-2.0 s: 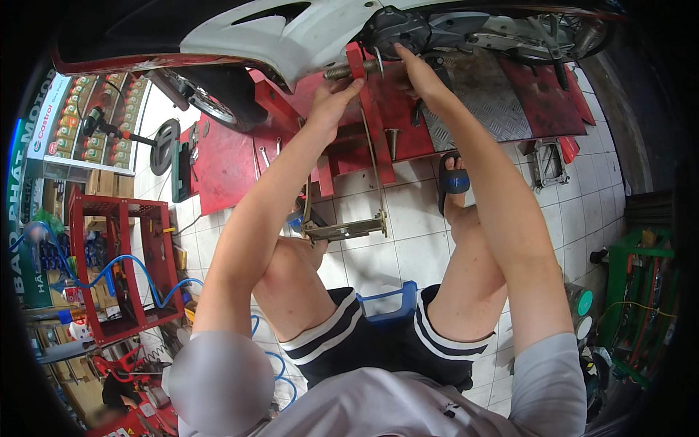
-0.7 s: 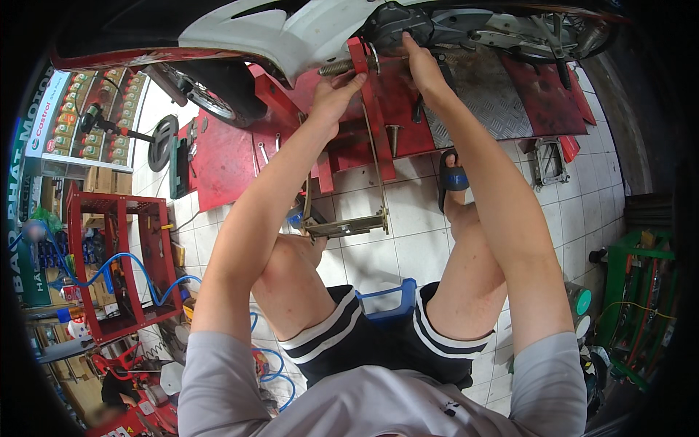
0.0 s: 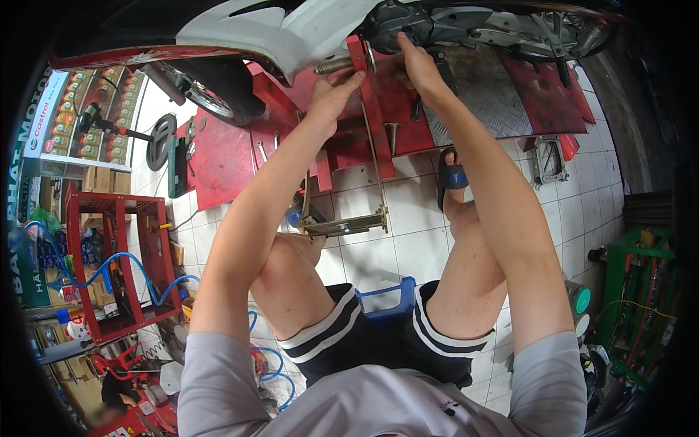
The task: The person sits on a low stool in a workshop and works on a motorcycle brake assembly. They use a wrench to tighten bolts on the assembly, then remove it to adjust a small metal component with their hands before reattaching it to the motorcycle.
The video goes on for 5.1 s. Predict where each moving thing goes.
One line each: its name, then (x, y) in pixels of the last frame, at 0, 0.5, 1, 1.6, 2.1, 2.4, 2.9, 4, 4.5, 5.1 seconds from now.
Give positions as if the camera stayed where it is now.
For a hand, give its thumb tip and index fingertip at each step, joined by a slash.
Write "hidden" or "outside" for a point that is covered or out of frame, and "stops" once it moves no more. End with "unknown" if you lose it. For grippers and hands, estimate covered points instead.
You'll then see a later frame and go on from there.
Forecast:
brass-coloured metal bracket frame: (345, 224) (345, 224) (349, 221) (348, 226) (348, 219) (348, 219) (371, 207) (369, 212) stops
large threaded bolt with flat round head: (393, 137) (393, 137) (393, 137) (406, 133) (420, 130) (263, 249) (224, 119) (251, 97) stops
left hand: (366, 70)/(358, 68) (365, 70)/(355, 69) (374, 78)/(349, 71) (353, 158)/(343, 147) (370, 150)/(375, 104) (351, 175)/(330, 151) (243, 111)/(239, 104) (259, 94)/(259, 79) (245, 103)/(247, 87) (228, 86)/(248, 108)
right hand: (397, 34)/(389, 59) (396, 34)/(387, 59) (393, 81)/(406, 88) (402, 125)/(402, 118) (450, 90)/(450, 85) (376, 100)/(370, 101) (298, 66)/(296, 62) (280, 98)/(267, 76) (271, 91)/(270, 79) (264, 99)/(259, 85)

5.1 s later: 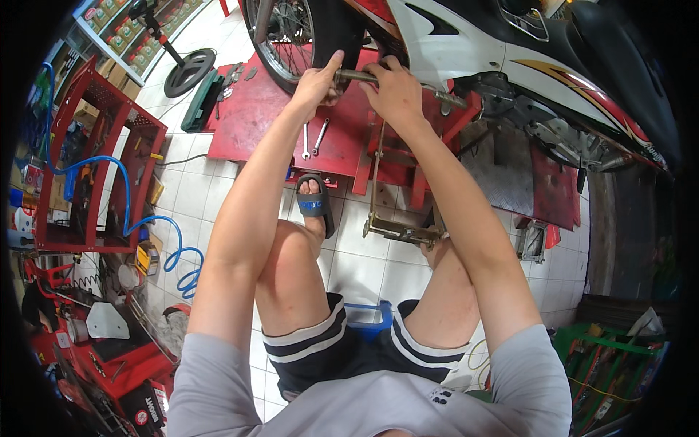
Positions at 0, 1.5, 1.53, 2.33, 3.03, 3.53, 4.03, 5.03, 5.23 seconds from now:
brass-coloured metal bracket frame: (403, 231) (401, 232) (401, 232) (401, 233) (400, 234) (392, 234) (384, 235) stops
large threaded bolt with flat round head: (358, 76) (354, 76) (355, 75) (353, 78) (357, 78) (348, 78) stops
left hand: (339, 54)/(340, 84) (329, 57)/(343, 51) (327, 54)/(340, 48) (334, 63)/(342, 75) (315, 45)/(328, 47) (321, 56)/(332, 64) (322, 56)/(331, 45) (305, 46)/(322, 47) (311, 47)/(325, 50)
right hand: (365, 86)/(368, 71) (362, 88)/(368, 72) (361, 89)/(367, 72) (365, 90)/(364, 65) (379, 92)/(392, 69) (373, 91)/(386, 68) stops

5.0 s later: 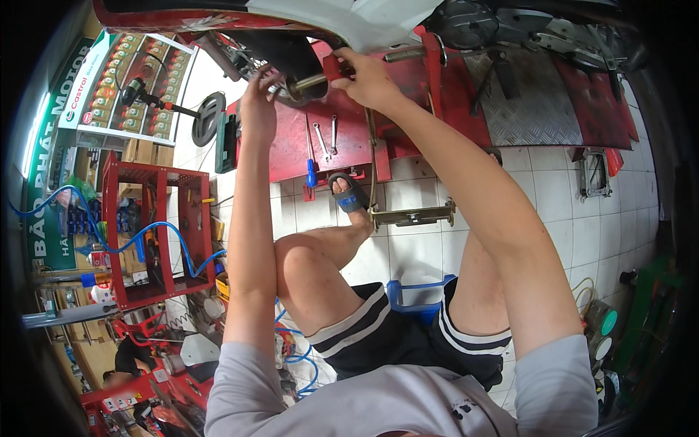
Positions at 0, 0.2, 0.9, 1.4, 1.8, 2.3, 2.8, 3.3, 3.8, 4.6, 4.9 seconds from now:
brass-coloured metal bracket frame: (412, 215) (415, 215) (427, 211) (428, 211) (427, 212) (426, 212) (424, 213) (422, 214) (422, 213) (404, 212) (410, 215)
large threaded bolt with flat round head: (308, 82) (312, 82) (322, 81) (327, 79) (326, 79) (336, 76) (330, 76) (330, 77) hidden hidden hidden
left hand: (258, 75)/(274, 66) (262, 74)/(279, 67) (274, 72)/(285, 67) (299, 73)/(314, 81) (299, 81)/(313, 84) (319, 85)/(320, 75) (320, 85)/(321, 71) (321, 86)/(321, 71) (330, 92)/(323, 73) (317, 98)/(318, 74) (331, 83)/(316, 72)

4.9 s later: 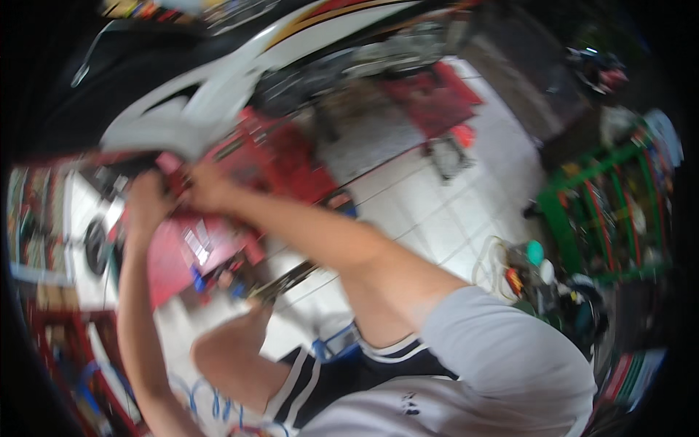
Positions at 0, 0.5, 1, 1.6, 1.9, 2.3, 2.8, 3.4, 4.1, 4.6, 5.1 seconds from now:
left hand: (179, 191)/(165, 184) (171, 202)/(165, 190) (173, 198)/(167, 186) (173, 202)/(164, 193) (169, 195)/(165, 183) (173, 194)/(164, 185) (171, 194)/(167, 179) (172, 196)/(163, 183) (174, 196)/(165, 161) (176, 189)/(160, 163) (142, 186)/(155, 181)

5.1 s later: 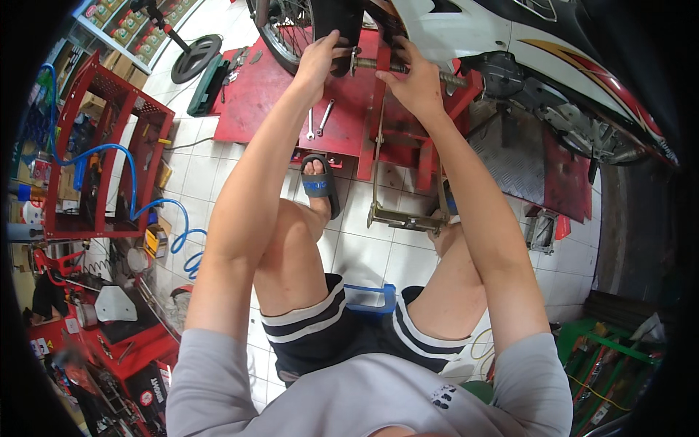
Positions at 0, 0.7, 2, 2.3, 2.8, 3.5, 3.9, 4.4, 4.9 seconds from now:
left hand: (340, 35)/(348, 42) (345, 32)/(352, 30) (347, 29)/(353, 24) (348, 37)/(350, 30) (341, 31)/(347, 26) (332, 19)/(355, 14) (344, 31)/(355, 26) (340, 17)/(358, 13) (348, 23)/(366, 24)

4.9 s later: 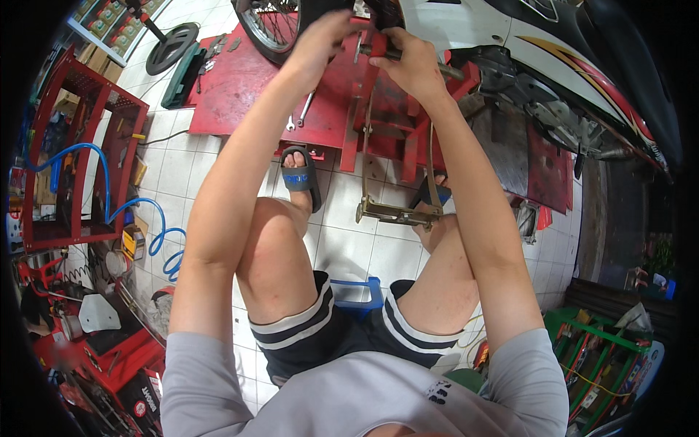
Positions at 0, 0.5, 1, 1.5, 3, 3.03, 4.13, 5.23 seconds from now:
brass-coloured metal bracket frame: (398, 213) (397, 214) (397, 214) (397, 213) (386, 215) (387, 216) (395, 213) (369, 178)
left hand: (341, 7)/(358, 9) (337, 23)/(347, 30) (321, 4)/(334, 0) outside (333, 10)/(342, 17) (340, 18)/(345, 26) (364, 55)/(364, 32) (330, 110)/(324, 105)
right hand: (370, 61)/(382, 31) (373, 60)/(381, 38) (374, 54)/(383, 32) (377, 58)/(384, 38) (372, 57)/(379, 36) (371, 57)/(379, 36) (380, 52)/(384, 32) (438, 86)/(441, 82)

